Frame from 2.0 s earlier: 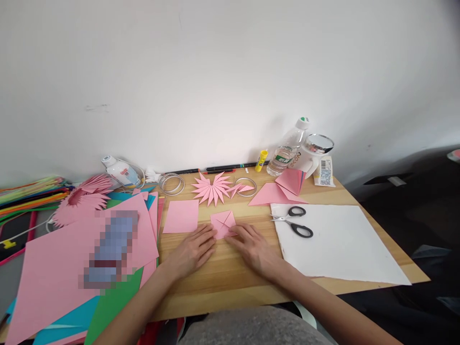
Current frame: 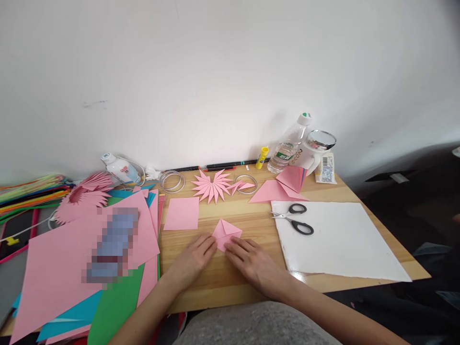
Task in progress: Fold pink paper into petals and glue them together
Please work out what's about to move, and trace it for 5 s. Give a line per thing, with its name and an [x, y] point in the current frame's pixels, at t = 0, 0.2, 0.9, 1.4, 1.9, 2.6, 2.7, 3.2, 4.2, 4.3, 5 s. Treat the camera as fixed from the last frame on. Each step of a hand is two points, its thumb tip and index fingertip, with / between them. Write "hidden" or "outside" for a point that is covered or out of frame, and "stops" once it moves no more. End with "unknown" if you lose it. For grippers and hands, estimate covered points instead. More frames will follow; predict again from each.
left hand: [213, 251]/[219, 245] [210, 256]/[218, 247] [218, 250]/[221, 250] [218, 244]/[223, 244] [217, 240]/[217, 239] [217, 239]/[221, 239] [217, 240]/[221, 240] [217, 240]/[221, 242] [214, 242]/[218, 240] [206, 246]/[211, 243] [209, 259]/[217, 246]
right hand: [236, 262]/[226, 254] [238, 250]/[225, 242] [231, 250]/[230, 251] [232, 243]/[229, 250] [230, 235]/[230, 240] [231, 235]/[231, 238] [231, 235]/[231, 238] [233, 237]/[234, 239] [228, 261]/[218, 245] stops

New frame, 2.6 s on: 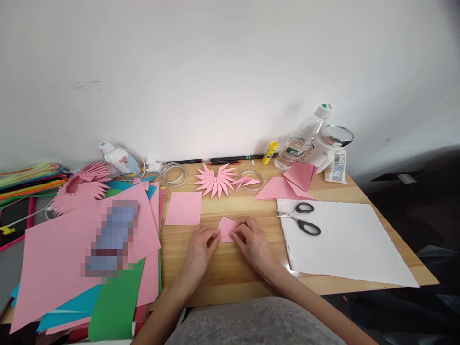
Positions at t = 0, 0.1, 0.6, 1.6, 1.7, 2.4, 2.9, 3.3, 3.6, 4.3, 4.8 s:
left hand: [220, 236]/[223, 236] [220, 237]/[224, 237] [220, 237]/[224, 239] [217, 239]/[221, 237] [209, 243]/[214, 240] [211, 255]/[219, 243] [208, 254]/[216, 241] [211, 246]/[217, 241] [218, 236]/[219, 242] [217, 237]/[218, 242] [215, 239]/[218, 243]
right hand: [234, 232]/[234, 235] [234, 232]/[234, 235] [237, 234]/[237, 237] [231, 258]/[220, 242] [230, 259]/[221, 243] [229, 257]/[221, 242] [234, 258]/[220, 243] [234, 258]/[220, 243] [232, 255]/[219, 242] [230, 250]/[222, 242] [229, 237]/[224, 237]

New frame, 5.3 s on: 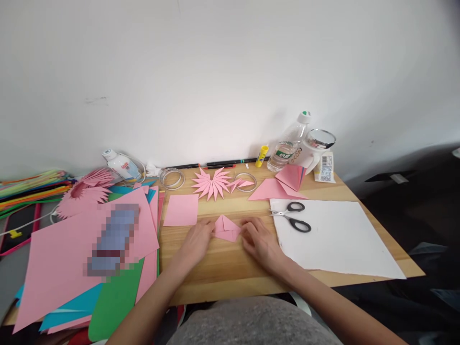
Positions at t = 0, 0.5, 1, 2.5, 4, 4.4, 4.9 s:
folded pink paper petal: [226, 228] [225, 231] [226, 235] [225, 238] stops
left hand: [211, 232]/[214, 240] [218, 244]/[223, 237] [219, 247]/[220, 243] [219, 247]/[222, 244] [220, 248]/[222, 241] [219, 248]/[223, 241] [220, 248]/[224, 235]
right hand: [245, 235]/[241, 235] [231, 229]/[223, 219] [229, 228]/[228, 224] [235, 241]/[221, 233] [235, 244]/[222, 234] [234, 243]/[221, 235] [218, 221]/[219, 223]

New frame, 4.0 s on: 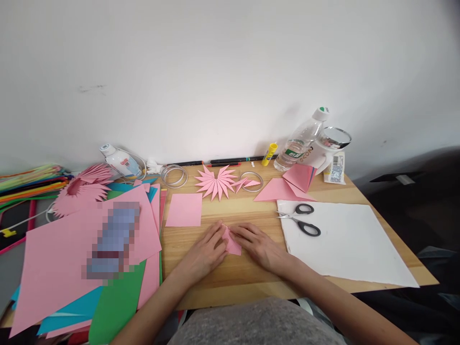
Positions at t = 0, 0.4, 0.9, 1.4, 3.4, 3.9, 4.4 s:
folded pink paper petal: [231, 241] [231, 241] [233, 241] [232, 242] [240, 238] [235, 227] [222, 225]
left hand: [225, 251]/[228, 243] [224, 250]/[228, 243] [225, 251]/[230, 237] [226, 251]/[230, 238] [231, 240]/[235, 239] [234, 234]/[228, 236] [230, 223]/[227, 222]
right hand: [242, 247]/[227, 236] [241, 246]/[227, 238] [223, 222]/[224, 224] [221, 210]/[221, 215] unknown

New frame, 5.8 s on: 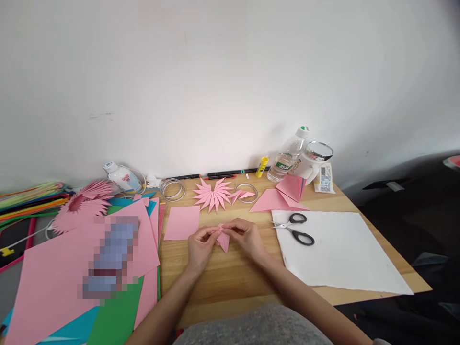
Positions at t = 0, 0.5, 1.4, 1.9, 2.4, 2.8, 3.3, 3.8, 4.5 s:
folded pink paper petal: [223, 238] [222, 239] [225, 239] [223, 243] [221, 242] [223, 244] [223, 243] [219, 225] [221, 224]
left hand: [222, 231]/[222, 229] [222, 232]/[221, 233] [221, 234]/[219, 236] [222, 234]/[221, 233] [220, 234]/[218, 233] [222, 236]/[220, 238] [219, 233]/[219, 241] [209, 227]/[212, 219] [221, 231]/[218, 225]
right hand: [223, 231]/[221, 229] [223, 231]/[222, 232] [224, 232]/[224, 231] [223, 235]/[225, 230] [225, 231]/[226, 232] [224, 230]/[227, 236] [224, 231]/[231, 239] [227, 231]/[225, 226] [224, 231]/[227, 226]

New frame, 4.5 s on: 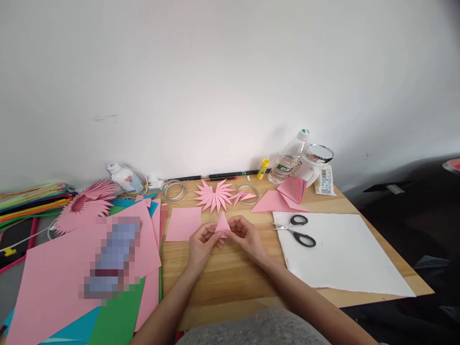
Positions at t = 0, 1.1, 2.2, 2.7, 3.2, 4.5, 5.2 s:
folded pink paper petal: [223, 225] [227, 230] [221, 228] [219, 227] [219, 228] [220, 229] [215, 231]
left hand: [223, 232]/[220, 226] [228, 236]/[225, 239] [224, 234]/[223, 238] [222, 232]/[221, 236] [223, 231]/[223, 235] [223, 233]/[222, 239] [220, 230]/[218, 228]
right hand: [227, 232]/[229, 227] [228, 228]/[229, 229] [225, 232]/[224, 232] [225, 231]/[226, 226] [225, 232]/[226, 232] stops

